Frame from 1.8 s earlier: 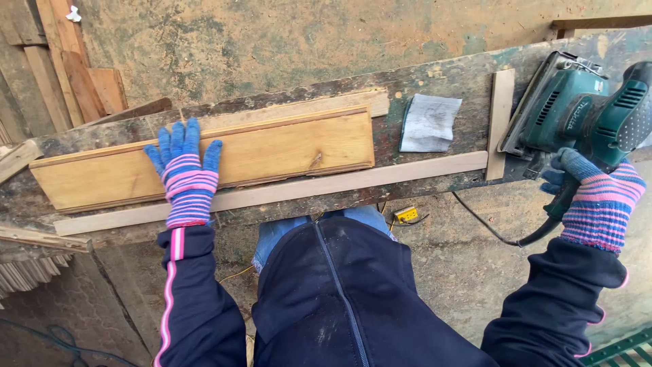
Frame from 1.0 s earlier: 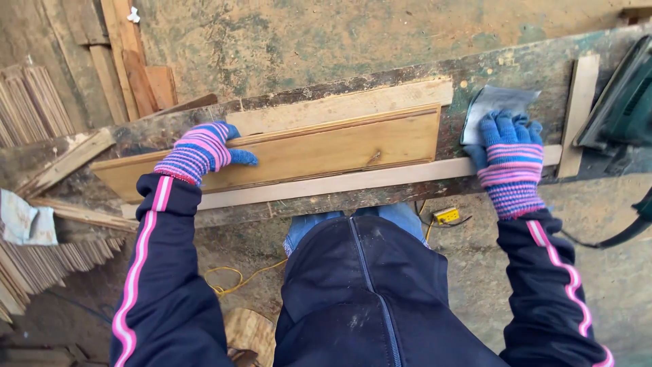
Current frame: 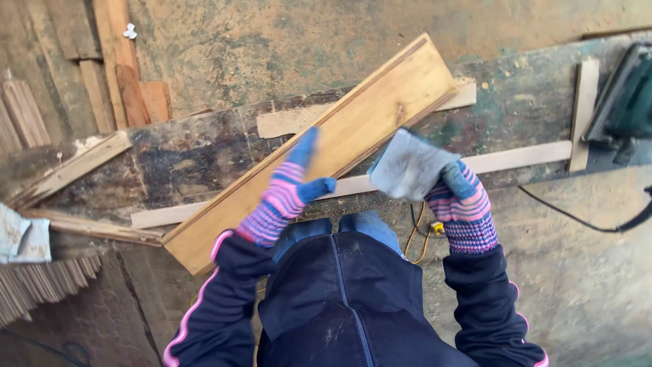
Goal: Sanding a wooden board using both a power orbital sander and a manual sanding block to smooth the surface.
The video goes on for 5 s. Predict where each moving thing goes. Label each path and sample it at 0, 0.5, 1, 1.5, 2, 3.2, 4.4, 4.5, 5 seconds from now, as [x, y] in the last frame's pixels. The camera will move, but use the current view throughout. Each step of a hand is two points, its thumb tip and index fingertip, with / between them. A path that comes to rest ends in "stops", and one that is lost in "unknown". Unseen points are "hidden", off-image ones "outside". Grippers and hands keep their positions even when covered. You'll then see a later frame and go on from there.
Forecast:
long wooden board: [316, 153] [326, 151] [326, 151] [326, 151] [317, 157] [304, 165] [297, 170] stops
folded grey sandpaper: [411, 166] [415, 196] [391, 194] [396, 140] [329, 155] [405, 71] [280, 161] [319, 116] [367, 78]
left hand: [337, 184]/[317, 133] [388, 205]/[394, 186] [371, 194]/[381, 173] [333, 177]/[307, 145] [287, 178]/[253, 150] [279, 177]/[253, 151] [271, 187]/[234, 166] stops
right hand: [451, 172]/[436, 176] [509, 159]/[432, 134] [418, 184]/[461, 134] [414, 156]/[398, 121] [330, 169]/[328, 154] [387, 90]/[386, 67] [290, 182]/[272, 167] [327, 132]/[313, 109] [374, 94]/[362, 69]

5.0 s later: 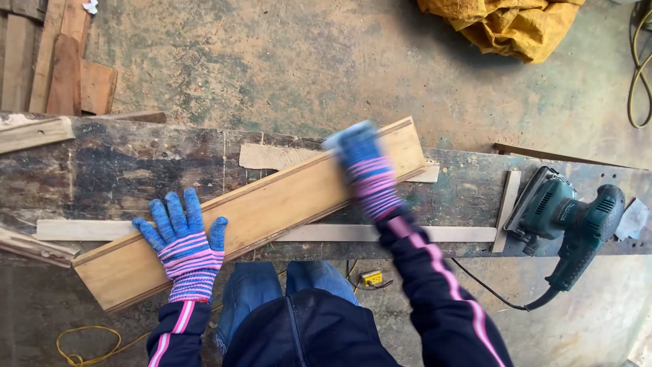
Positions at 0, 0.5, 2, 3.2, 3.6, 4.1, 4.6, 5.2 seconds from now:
folded grey sandpaper: [350, 141] [380, 166] [367, 192] [255, 233] [374, 168] [346, 151] [376, 131] [290, 168]
right hand: [351, 155]/[348, 131] [370, 184]/[368, 163] [360, 210]/[356, 193] [271, 238]/[261, 218] [368, 184]/[365, 159] [340, 167]/[333, 148] [363, 143]/[357, 130] [299, 182]/[293, 157]

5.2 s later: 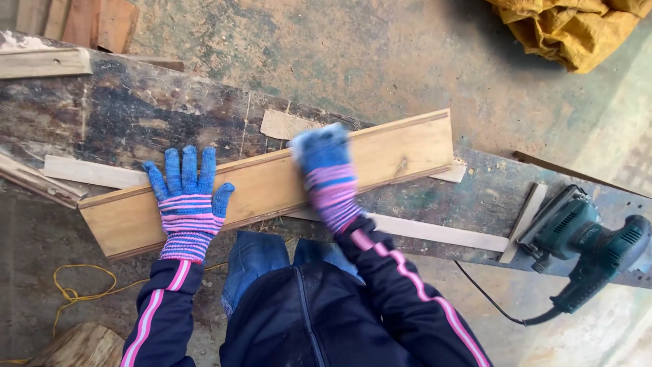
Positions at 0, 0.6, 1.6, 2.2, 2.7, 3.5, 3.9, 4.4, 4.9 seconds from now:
long wooden board: [275, 181] [277, 185] [276, 185] [281, 184] [266, 196] [246, 192] [253, 188] [285, 179] [295, 178]
folded grey sandpaper: [318, 145] [289, 173] [340, 190] [399, 152] [279, 184] [258, 180] [278, 163] [119, 190] [89, 199]
left hand: [233, 190]/[210, 152] [236, 190]/[213, 151] [233, 190]/[211, 151] [232, 190]/[208, 152] [168, 211]/[91, 178] [136, 234]/[140, 232] [136, 227]/[145, 218] [158, 218]/[158, 209] [140, 220]/[155, 206]
right hand: [325, 160]/[324, 134] [297, 184]/[292, 159] [343, 211]/[332, 188] [376, 183]/[365, 154] [287, 202]/[268, 178] [250, 190]/[250, 166] [269, 166]/[269, 151] [133, 204]/[106, 191] [103, 214]/[77, 199]

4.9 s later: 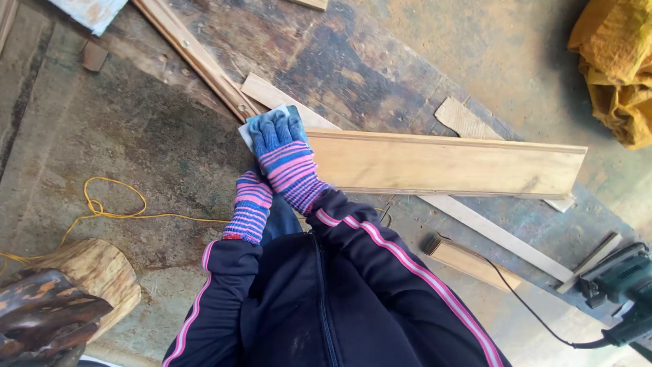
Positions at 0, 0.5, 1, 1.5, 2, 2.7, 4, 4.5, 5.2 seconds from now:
long wooden board: [423, 164] [418, 161] [416, 156] [410, 158] [406, 156] [400, 157] [446, 160] [461, 159] [460, 156]
folded grey sandpaper: [271, 129] [399, 128] [346, 132] [435, 132] [409, 127] [551, 142] [504, 180] [482, 187] [436, 174]
left hand: [256, 166]/[266, 157] [285, 170]/[273, 165] [283, 166]/[261, 146] [272, 166]/[262, 162] [266, 165]/[257, 158] [263, 163]/[251, 154] [301, 161]/[275, 153] [399, 151]/[403, 108] [399, 148]/[404, 106]
right hand: [274, 147]/[264, 125] [386, 144]/[388, 121] [339, 147]/[328, 130] [437, 148]/[429, 125] [407, 150]/[402, 121] [542, 144]/[543, 129] [488, 189]/[496, 171] [460, 192]/[477, 176] [424, 187]/[435, 166]

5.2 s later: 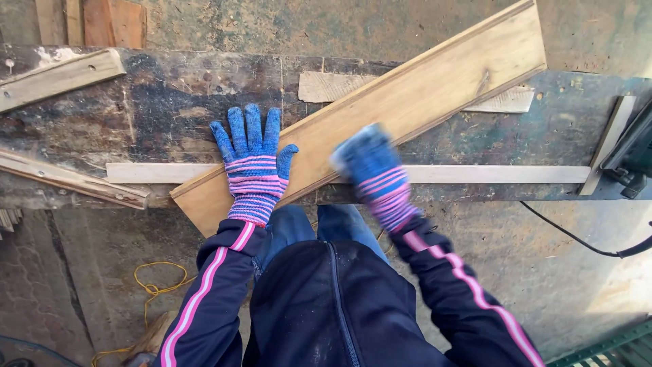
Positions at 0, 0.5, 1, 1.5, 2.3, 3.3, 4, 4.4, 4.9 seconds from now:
long wooden board: [365, 122] [363, 118] [362, 117] [369, 119] [343, 128] [336, 126] [346, 126] [345, 127] [372, 116]
folded grey sandpaper: [358, 149] [390, 131] [401, 128] [392, 141] [281, 190] [339, 154] [268, 198] [387, 135] [461, 94]
left hand: [296, 149]/[271, 110] [293, 146]/[269, 107] [292, 145]/[268, 105] [296, 150]/[272, 108] [283, 149]/[279, 101] [277, 144]/[277, 97] [283, 144]/[286, 100] stops
right hand: [353, 168]/[351, 143] [375, 156]/[372, 133] [384, 143]/[386, 118] [372, 155]/[379, 133] [272, 188]/[271, 183] [322, 158]/[325, 150] [255, 200]/[265, 184] [369, 146]/[362, 160] [451, 100]/[452, 89]

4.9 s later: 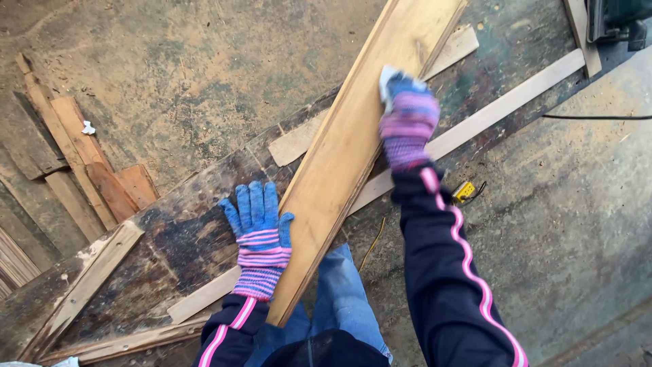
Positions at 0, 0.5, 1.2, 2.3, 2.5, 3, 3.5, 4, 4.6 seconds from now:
long wooden board: [344, 151] [343, 148] [319, 147] [301, 207] [303, 208] [300, 207] [299, 197] [321, 161] [348, 142]
folded grey sandpaper: [399, 88] [403, 81] [306, 237] [257, 311] [291, 255] [297, 252] [281, 283] [300, 247] [298, 293]
left hand: [292, 215]/[269, 186] [291, 216]/[271, 185] [277, 210]/[252, 181] [280, 227]/[267, 192] [280, 228]/[268, 193] [275, 226]/[265, 192] [274, 223]/[261, 190] [277, 284]/[236, 249] [280, 287]/[288, 281]
right hand: [396, 97]/[389, 89] [395, 85]/[399, 102] [311, 254]/[301, 239] [254, 317]/[252, 299] [293, 275]/[288, 277] [298, 270]/[298, 269] [282, 287]/[276, 270] [301, 254]/[290, 240] [312, 296]/[298, 280]

